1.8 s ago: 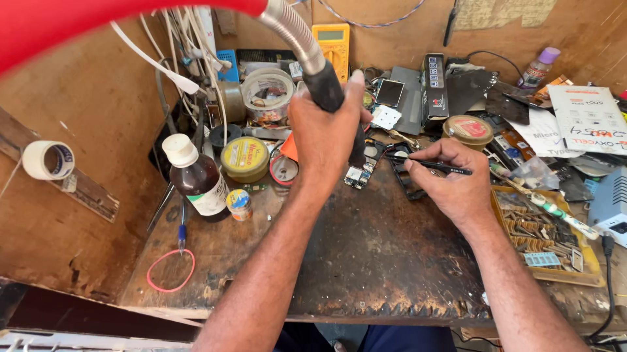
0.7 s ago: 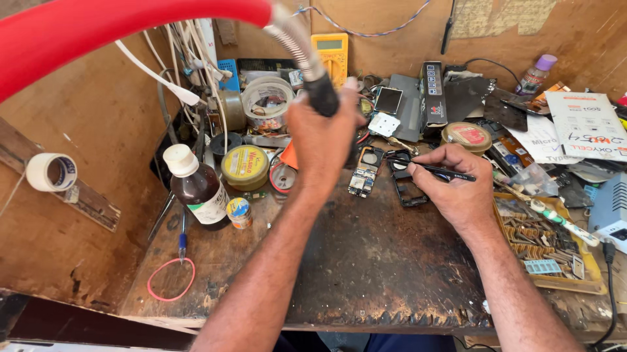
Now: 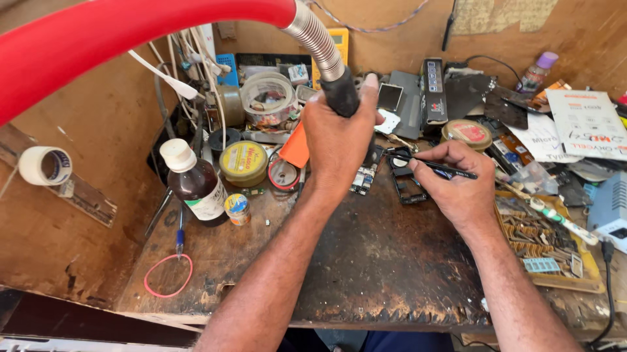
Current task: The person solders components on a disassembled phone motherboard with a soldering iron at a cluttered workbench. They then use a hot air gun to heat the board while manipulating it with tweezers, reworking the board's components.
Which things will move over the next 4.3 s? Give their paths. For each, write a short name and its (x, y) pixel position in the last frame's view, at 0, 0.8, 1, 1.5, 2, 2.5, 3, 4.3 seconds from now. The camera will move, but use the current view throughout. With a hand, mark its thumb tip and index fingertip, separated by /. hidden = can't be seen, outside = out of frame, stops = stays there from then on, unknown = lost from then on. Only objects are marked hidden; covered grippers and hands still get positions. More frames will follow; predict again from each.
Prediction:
hot air gun with red hose: (340, 94) (328, 92) (337, 100) (328, 93) (314, 98) (335, 103) (318, 93) (338, 100)
black tweezers: (439, 166) (440, 165) (439, 166) (442, 165) (450, 157) stops
right hand: (415, 164)/(420, 160) (415, 163)/(421, 159) (415, 163)/(420, 160) (417, 160)/(422, 157) (431, 150)/(436, 147) (426, 154)/(433, 151) stops

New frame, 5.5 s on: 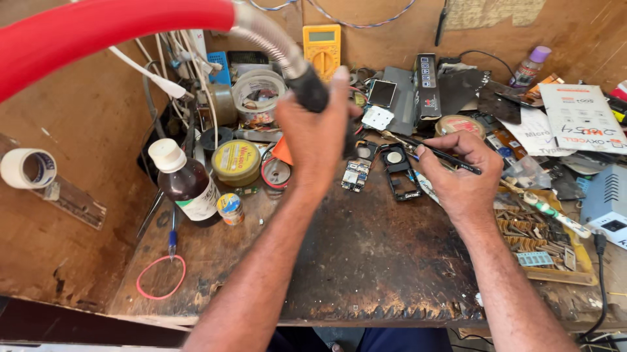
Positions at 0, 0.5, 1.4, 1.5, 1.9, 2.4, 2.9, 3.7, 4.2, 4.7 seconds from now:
hot air gun with red hose: (309, 89) (311, 96) (295, 86) (304, 93) (318, 94) (299, 82) (326, 96) (309, 91) (297, 99) (296, 98)
left hand: (349, 80)/(350, 103) (345, 79)/(349, 103) (339, 81)/(343, 105) (344, 81)/(347, 105) (347, 75)/(349, 96) (342, 77)/(348, 95) (355, 75)/(356, 99) (343, 81)/(347, 101) (333, 85)/(341, 108) (329, 81)/(338, 104)
right hand: (422, 149)/(429, 145) (420, 150)/(427, 146) (426, 148)/(433, 144) (426, 149)/(432, 145) (426, 148)/(432, 144) (426, 147)/(432, 143) (424, 148)/(431, 143) (425, 147)/(434, 145) (438, 163)/(444, 156) (402, 194)/(401, 181)

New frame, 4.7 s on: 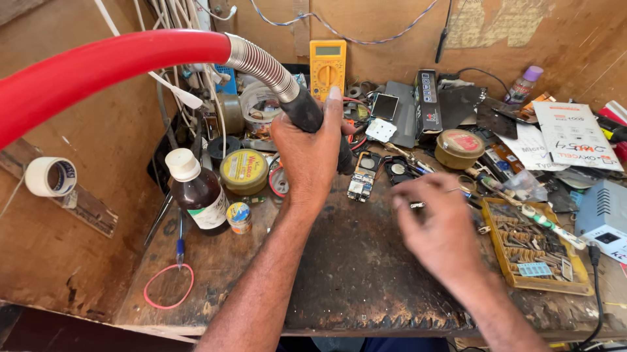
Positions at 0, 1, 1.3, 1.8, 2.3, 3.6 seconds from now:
hot air gun with red hose: (303, 110) (330, 113) (312, 113) (330, 110) (293, 100) (324, 108)
left hand: (335, 94)/(344, 116) (362, 100)/(363, 116) (350, 97)/(355, 119) (354, 95)/(357, 119) (340, 87)/(342, 113) (352, 97)/(357, 121)
right hand: (402, 204)/(402, 192) (411, 156)/(413, 148) (417, 158)/(421, 152) (421, 157)/(425, 151) (422, 157)/(427, 150) (417, 155)/(422, 150)

